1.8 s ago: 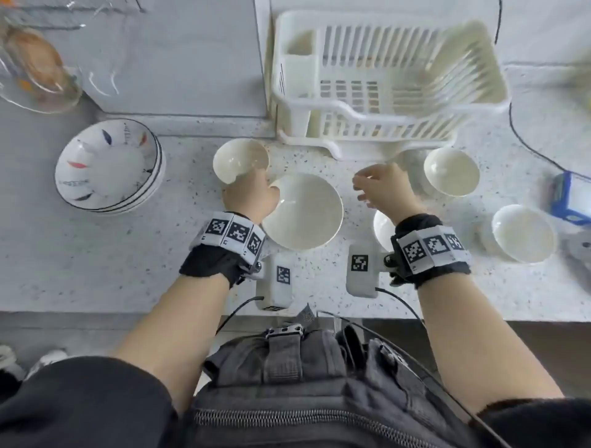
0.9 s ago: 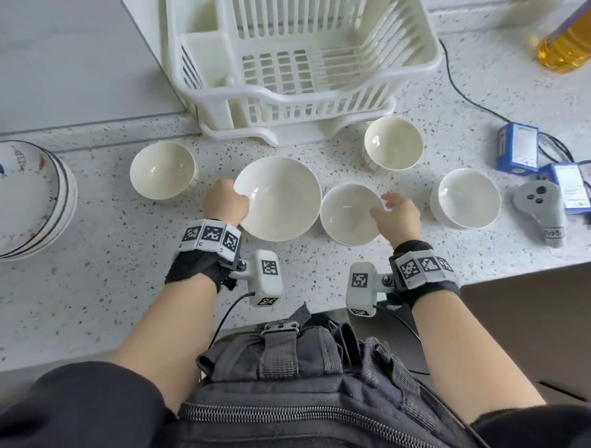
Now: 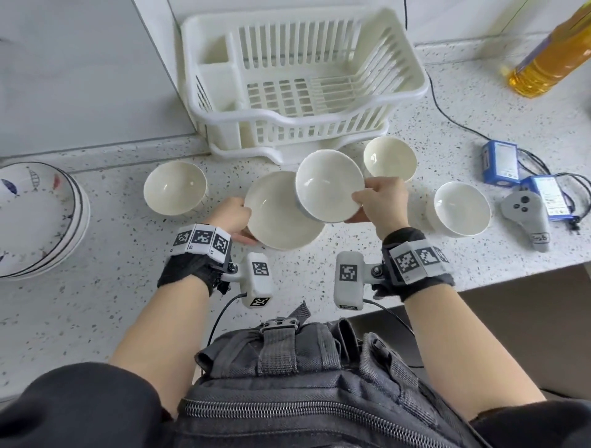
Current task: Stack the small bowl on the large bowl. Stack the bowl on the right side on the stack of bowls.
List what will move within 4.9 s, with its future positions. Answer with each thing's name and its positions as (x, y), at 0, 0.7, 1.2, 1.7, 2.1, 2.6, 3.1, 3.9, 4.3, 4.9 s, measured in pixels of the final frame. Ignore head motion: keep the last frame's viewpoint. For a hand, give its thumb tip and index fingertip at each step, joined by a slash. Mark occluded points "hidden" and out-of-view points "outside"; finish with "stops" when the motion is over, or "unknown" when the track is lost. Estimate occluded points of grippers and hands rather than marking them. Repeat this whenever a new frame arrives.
large white bowl: (282, 212) (283, 211) (285, 212) (306, 210) (326, 211) (325, 210) (322, 212) (320, 214) (321, 214) (326, 211)
small white bowl: (330, 186) (287, 214) (288, 210) (322, 212) stops
deep white bowl: (461, 210) (461, 210) (461, 210) (461, 210) (464, 209) (444, 203) (362, 177) (327, 204) (328, 204) (324, 207)
left hand: (249, 217)/(256, 210) (253, 209)/(260, 211) (253, 207)/(260, 208) (277, 212)/(284, 211) (291, 218)/(294, 207) (286, 212)/(285, 207) (298, 217)/(294, 213) (295, 217)/(290, 209) (295, 217)/(290, 209) (291, 198)/(295, 204)
right hand: (358, 201)/(347, 192) (320, 212)/(313, 211) (325, 209)/(313, 199) (418, 212)/(406, 215) (467, 230)/(456, 239) (451, 234)/(443, 231) (391, 197)/(380, 200) (359, 211)/(353, 214) (360, 211)/(354, 215) (397, 183)/(394, 189)

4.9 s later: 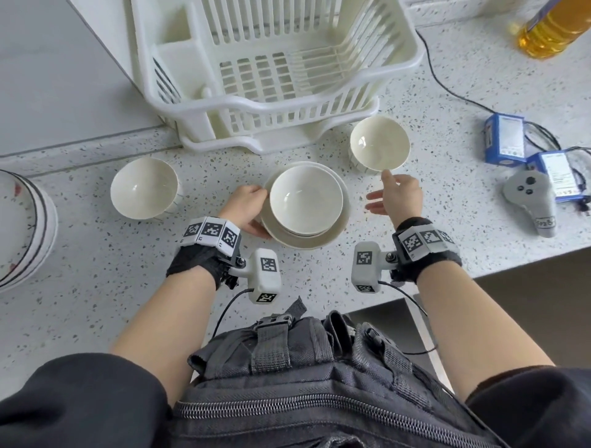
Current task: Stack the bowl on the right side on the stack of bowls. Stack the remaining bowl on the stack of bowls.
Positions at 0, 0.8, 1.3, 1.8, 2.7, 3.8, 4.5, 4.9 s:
cream patterned bowl: (380, 144) (389, 164) (370, 157) (306, 191) (305, 200) stops
cream patterned bowl: (145, 188) (145, 188) (145, 188) (145, 188) (145, 188) (197, 159) (297, 183) (303, 189)
left hand: (268, 194)/(274, 200) (273, 187)/(276, 200) (268, 212)/(273, 205) (267, 216)/(270, 208) (243, 197)/(252, 212) (174, 189)/(176, 169) (253, 183)/(267, 176) (262, 185)/(270, 174)
right hand: (385, 171)/(384, 177) (399, 190)/(396, 189) (389, 195)/(373, 193) (345, 208)/(334, 217) (351, 176)/(341, 209) (339, 207)/(328, 216) (340, 203)/(331, 221) (339, 202)/(333, 220)

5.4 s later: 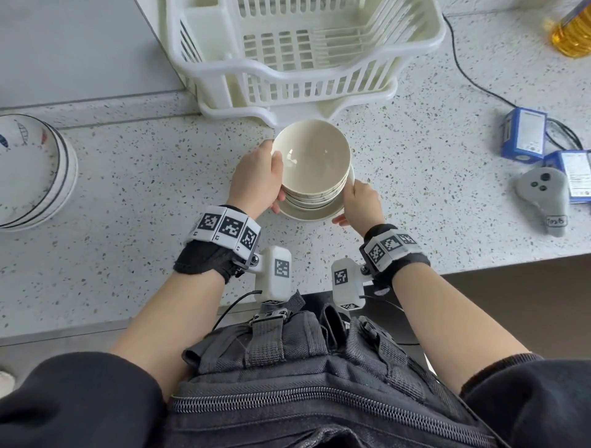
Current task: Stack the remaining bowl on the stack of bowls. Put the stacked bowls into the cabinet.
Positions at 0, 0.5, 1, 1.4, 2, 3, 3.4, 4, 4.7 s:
large white bowl: (313, 190) (313, 190) (313, 190) (313, 190) (305, 207) (332, 414) (309, 375) (302, 299) (295, 256)
small white bowl: (312, 188) (312, 188) (312, 188) (312, 188) (308, 202) (335, 398) (314, 365) (305, 293) (297, 250)
deep white bowl: (312, 180) (312, 180) (312, 180) (312, 180) (308, 194) (338, 404) (316, 369) (306, 293) (296, 248)
cream patterned bowl: (313, 170) (313, 170) (313, 170) (313, 170) (311, 183) (341, 391) (320, 359) (308, 287) (297, 241)
cream patterned bowl: (311, 157) (309, 157) (310, 157) (311, 157) (314, 172) (344, 381) (325, 351) (311, 280) (299, 232)
left hand: (274, 149)/(281, 157) (277, 150)/(281, 165) (277, 153)/(285, 164) (266, 136)/(271, 160) (272, 198)/(284, 198) (298, 403)/(306, 390) (268, 359)/(276, 342) (249, 294)/(241, 281) unknown
right hand: (347, 175)/(339, 194) (343, 136)/(325, 140) (341, 145)/(326, 147) (363, 138)/(346, 141) (341, 201)/(331, 200) (367, 424)/(355, 401) (336, 395)/(327, 386) (318, 312)/(314, 299) (310, 264)/(310, 254)

